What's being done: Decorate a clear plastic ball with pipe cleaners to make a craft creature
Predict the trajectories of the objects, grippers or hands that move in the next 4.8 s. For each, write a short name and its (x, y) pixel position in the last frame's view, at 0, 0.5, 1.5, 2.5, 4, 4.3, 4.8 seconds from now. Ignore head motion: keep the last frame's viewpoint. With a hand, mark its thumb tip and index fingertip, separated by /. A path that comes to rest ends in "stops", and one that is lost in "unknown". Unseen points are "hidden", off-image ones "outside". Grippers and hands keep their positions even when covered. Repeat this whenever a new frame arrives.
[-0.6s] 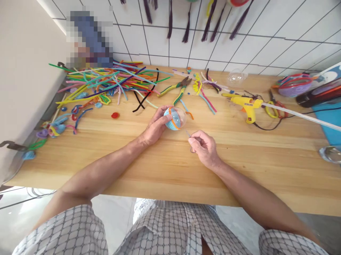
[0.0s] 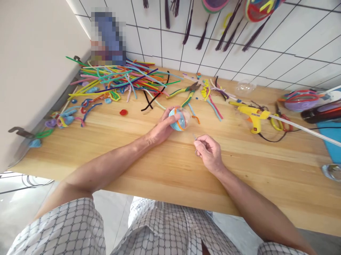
clear plastic ball with blue and orange pipe cleaners: (180, 119) (184, 126) (188, 131) stops
thin metal tool with ring handle: (196, 140) (195, 140) (193, 140) (194, 140) (197, 140) (196, 138) (209, 129)
left hand: (177, 114)/(179, 108) (189, 135)/(189, 116) (191, 142)/(194, 122) (191, 143)/(195, 124) (190, 141)/(193, 122) (187, 138)/(194, 121) (192, 144)/(196, 125)
right hand: (194, 141)/(196, 146) (194, 141)/(195, 145) (193, 140)/(195, 146) (193, 140)/(195, 146) (195, 140)/(197, 145) (197, 139)/(195, 140) (204, 131)/(202, 129)

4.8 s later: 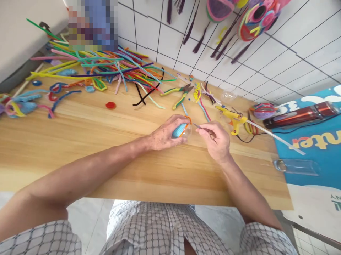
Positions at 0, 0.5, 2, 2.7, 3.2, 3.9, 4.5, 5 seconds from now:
thin metal tool with ring handle: (203, 130) (196, 131) stops

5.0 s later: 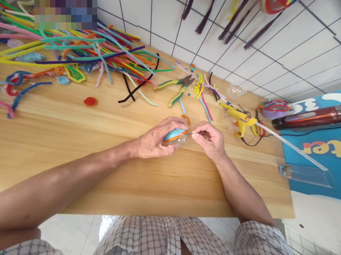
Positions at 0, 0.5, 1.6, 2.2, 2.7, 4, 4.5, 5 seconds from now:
thin metal tool with ring handle: (194, 133) (195, 133) (210, 127) (198, 131) (198, 130) hidden hidden hidden
left hand: (178, 150)/(191, 131) (178, 149)/(191, 131) (180, 150)/(185, 129) (181, 142)/(182, 122) (179, 142)/(178, 121) (180, 150)/(186, 130) (181, 153)/(191, 134) (180, 152)/(194, 137)
right hand: (191, 134)/(193, 135) (191, 135)/(193, 135) (204, 130)/(204, 129) (200, 130)/(200, 129) (199, 131)/(197, 129) (185, 140)/(185, 130) (183, 140)/(185, 132) (183, 141)/(186, 133)

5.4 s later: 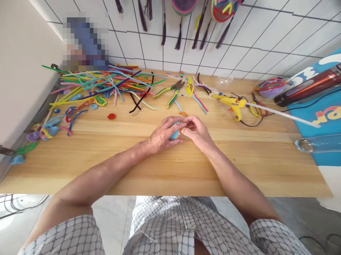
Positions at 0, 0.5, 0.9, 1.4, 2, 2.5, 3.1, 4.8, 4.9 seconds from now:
clear plastic ball with blue and orange pipe cleaners: (177, 132) (177, 131) (176, 132) (177, 131) (176, 130) (176, 131) (177, 131) (173, 126) (173, 127)
left hand: (182, 141)/(188, 125) (182, 141)/(187, 124) (182, 140)/(187, 123) (182, 139)/(186, 122) (182, 138)/(185, 121) (182, 140)/(186, 123) (182, 141)/(188, 125) (165, 116)/(175, 110) (173, 119)/(176, 112)
right hand: (182, 130)/(184, 124) (182, 129)/(182, 124) (182, 130)/(182, 123) (181, 130)/(182, 123) (181, 130)/(181, 123) (181, 130)/(181, 123) (181, 130)/(182, 124) (170, 137)/(180, 115) (169, 138)/(179, 116)

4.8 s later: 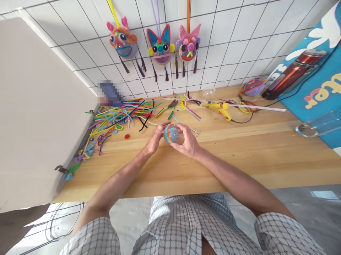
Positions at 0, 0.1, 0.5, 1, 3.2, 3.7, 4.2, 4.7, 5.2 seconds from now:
clear plastic ball with blue and orange pipe cleaners: (171, 134) (171, 135) (169, 136) (164, 137) (155, 143) (155, 143) (155, 143) (163, 140) (169, 138)
left hand: (162, 127)/(171, 122) (168, 128)/(171, 123) (160, 129)/(166, 123) (170, 143)/(166, 128) (182, 166)/(186, 147) (128, 149)/(126, 165) (164, 160)/(170, 159) (169, 147)/(162, 130) (173, 146)/(165, 129)
right hand: (170, 143)/(174, 125) (170, 144)/(172, 125) (169, 146)/(173, 125) (178, 132)/(176, 132) (165, 163)/(156, 160) (209, 173)/(205, 173) (170, 176)/(168, 180) (181, 147)/(179, 149) (182, 143)/(181, 141)

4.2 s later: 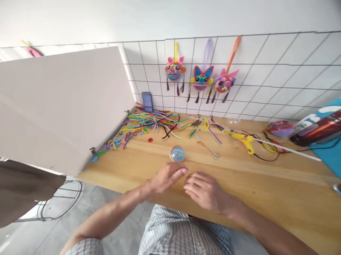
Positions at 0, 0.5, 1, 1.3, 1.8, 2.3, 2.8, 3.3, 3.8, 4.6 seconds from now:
clear plastic ball with blue and orange pipe cleaners: (177, 154) (182, 153) (188, 152) (188, 154) (189, 155) (187, 154) (187, 156) stops
left hand: (187, 171)/(189, 172) (187, 161)/(184, 144) (191, 162)/(187, 143) (191, 163)/(189, 145) (192, 165)/(190, 145) (192, 163)/(188, 143) (193, 167)/(188, 147) stops
right hand: (188, 189)/(184, 193) (200, 165)/(197, 166) (201, 161)/(200, 159) (201, 161)/(201, 159) (202, 162)/(202, 160) stops

